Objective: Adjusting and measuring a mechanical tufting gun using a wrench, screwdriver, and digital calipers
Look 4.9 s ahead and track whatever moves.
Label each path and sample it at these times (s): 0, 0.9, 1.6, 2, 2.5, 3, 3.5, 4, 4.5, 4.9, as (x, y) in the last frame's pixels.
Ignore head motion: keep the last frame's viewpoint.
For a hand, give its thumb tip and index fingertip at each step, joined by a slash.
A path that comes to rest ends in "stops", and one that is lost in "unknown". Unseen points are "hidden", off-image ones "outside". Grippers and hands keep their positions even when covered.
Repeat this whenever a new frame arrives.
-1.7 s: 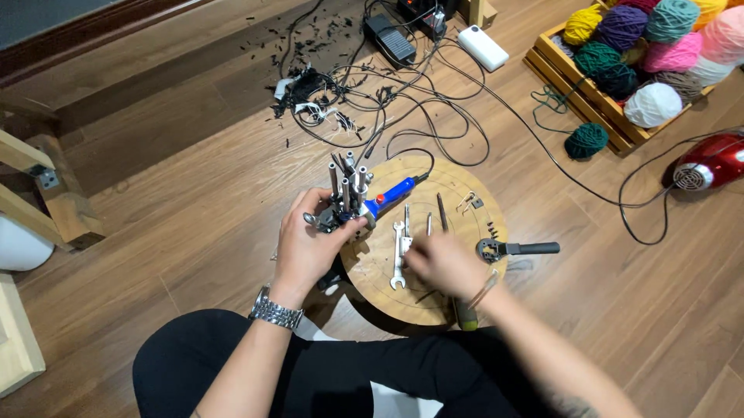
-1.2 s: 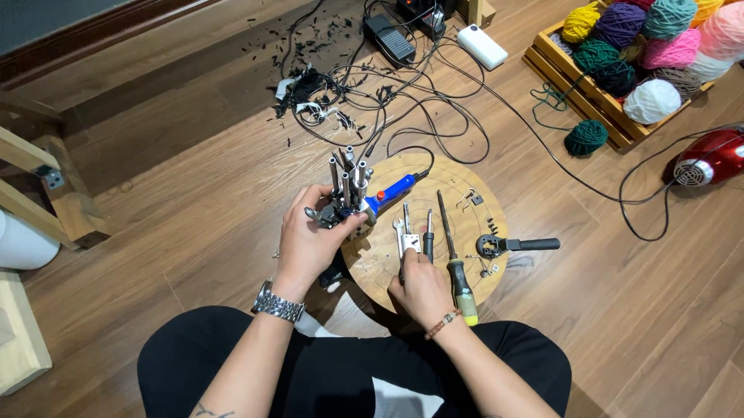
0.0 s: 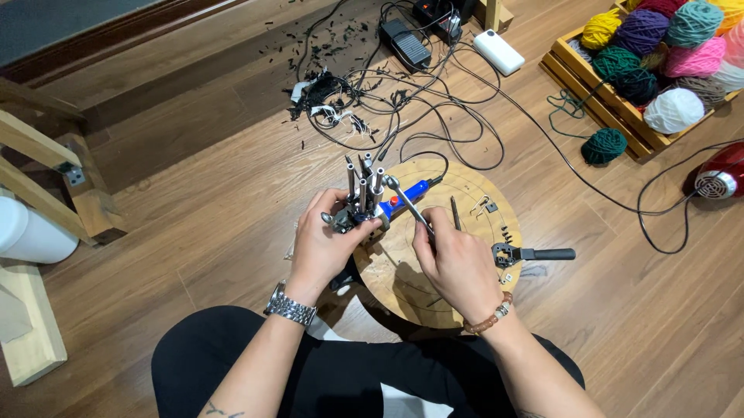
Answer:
silver open-end wrench: (414, 210) (396, 203) (396, 201) (394, 196) stops
right hand: (421, 230)/(424, 226) (398, 223)/(397, 216) (391, 211)/(398, 232) (396, 202)/(395, 228) (393, 194)/(393, 215) (391, 195)/(389, 215) (383, 209)/(389, 209) (381, 217)/(383, 204) (395, 198)/(384, 201) (389, 204)/(396, 210)

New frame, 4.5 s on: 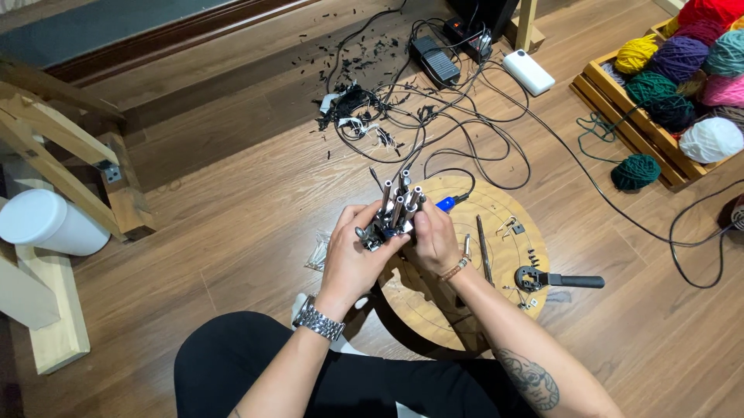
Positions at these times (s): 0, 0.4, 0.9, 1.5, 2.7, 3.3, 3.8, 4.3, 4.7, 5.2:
silver open-end wrench: (421, 207) (422, 208) (434, 217) (429, 215) (444, 184) (443, 179) (442, 180) (441, 180) (440, 180) (439, 186)
right hand: (422, 215)/(410, 217) (416, 220)/(422, 227) (431, 228)/(440, 253) (425, 234)/(438, 252) (419, 190)/(432, 210) (419, 183)/(425, 205) (414, 198)/(421, 206) (417, 188)/(423, 205) (419, 189)/(427, 206) (415, 195)/(424, 210)

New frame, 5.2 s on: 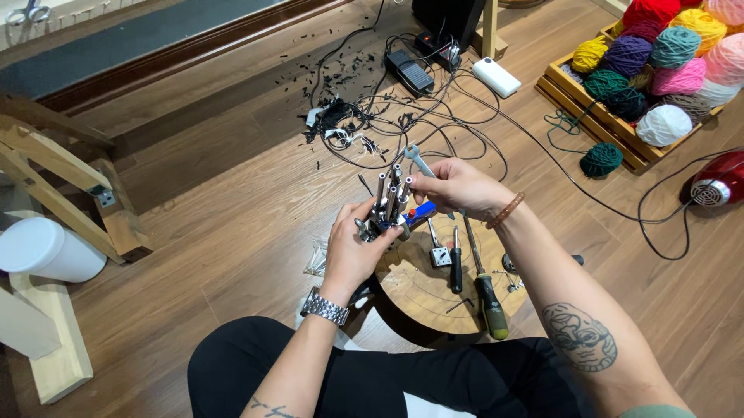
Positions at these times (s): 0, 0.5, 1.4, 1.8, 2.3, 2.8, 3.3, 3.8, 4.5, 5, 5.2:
silver open-end wrench: (427, 172) (431, 169) (428, 168) (439, 160) (499, 232) (493, 229) (419, 286) (421, 295) stops
right hand: (406, 185)/(415, 198) (409, 187)/(409, 187) (410, 180)/(414, 191) (416, 188)/(416, 177) (488, 253)/(490, 248) (483, 245)/(484, 232) (421, 302)/(419, 286) (417, 244)/(416, 219) (397, 216)/(382, 197) (410, 202)/(402, 190) (411, 198)/(401, 190)

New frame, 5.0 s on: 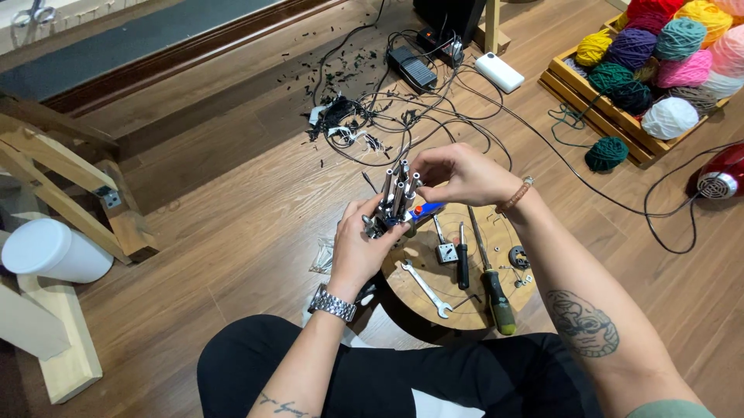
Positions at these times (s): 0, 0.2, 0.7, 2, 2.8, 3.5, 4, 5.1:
metal scissor block assembly: (409, 196) (410, 195) (409, 194) (407, 196) (418, 139) (479, 212) (466, 265) (471, 270)
left hand: (405, 228)/(385, 196) (408, 230)/(387, 197) (409, 229)/(387, 196) (407, 229)/(383, 196) (407, 231)/(383, 197) (408, 256)/(364, 205) (456, 284)/(447, 254) (454, 267)/(457, 250)
right hand: (418, 197)/(410, 186) (419, 193)/(409, 185) (421, 191)/(415, 186) (427, 212)/(392, 189) (415, 172)/(398, 159) (474, 246)/(466, 213) (463, 291)/(469, 258) (470, 302)/(492, 256)

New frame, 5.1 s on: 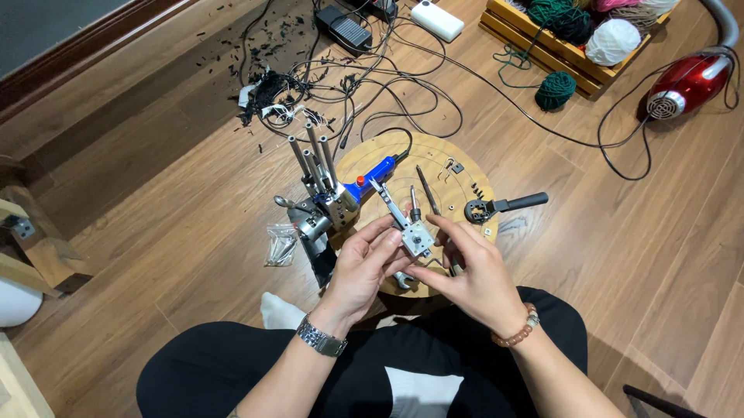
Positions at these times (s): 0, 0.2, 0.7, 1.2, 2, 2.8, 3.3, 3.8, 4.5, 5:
metal scissor block assembly: (414, 236) (412, 236) (404, 237) (405, 241) (414, 247) (413, 247) (406, 253) (403, 252) (391, 254) (391, 254)
left hand: (396, 237)/(400, 217) (393, 237)/(397, 219) (393, 235)/(394, 225) (395, 232)/(394, 233) (408, 248)/(405, 237) (406, 253)/(404, 232) (397, 250)/(402, 243) (397, 251)/(397, 246) (404, 259)/(389, 239) (406, 258)/(389, 239)
right hand: (415, 272)/(431, 217) (412, 273)/(431, 220) (404, 268)/(417, 226) (416, 268)/(427, 246) (431, 271)/(435, 254) (425, 270)/(432, 253) (412, 284)/(422, 268) (409, 281)/(419, 269) (396, 279)/(398, 294) (394, 281)/(394, 294)

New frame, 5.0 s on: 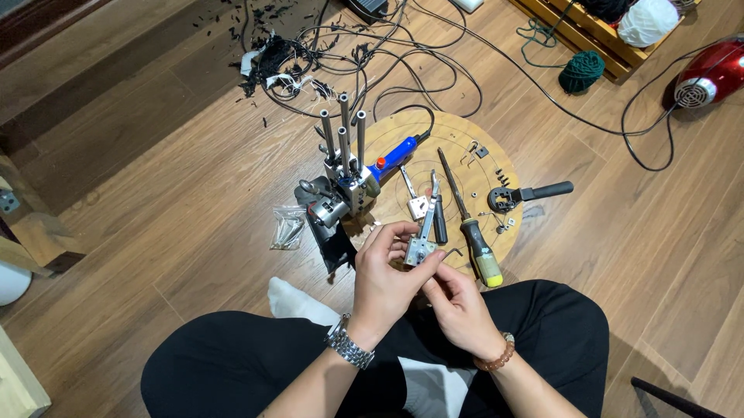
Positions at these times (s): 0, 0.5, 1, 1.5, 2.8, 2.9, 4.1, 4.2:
metal scissor block assembly: (420, 247) (420, 249) (385, 278) (394, 277) (399, 278) (398, 279) (389, 258) (389, 259)
small black-handled screwdriver: (439, 216) (439, 216) (439, 216) (439, 216) (434, 213) (436, 216) (440, 320) (439, 320)
left hand: (439, 253)/(419, 231) (409, 241)/(419, 228) (375, 267)/(393, 264) (384, 266)/(395, 259) (401, 274)/(406, 256) (401, 273)/(407, 257) (401, 264)/(401, 248) (402, 264)/(403, 248)
right hand: (421, 275)/(420, 289) (423, 279)/(429, 273) (455, 267)/(455, 262) (509, 241)/(511, 238) (432, 223)/(447, 214) (433, 224)/(449, 220) (453, 317)/(443, 305) (452, 318)/(445, 311)

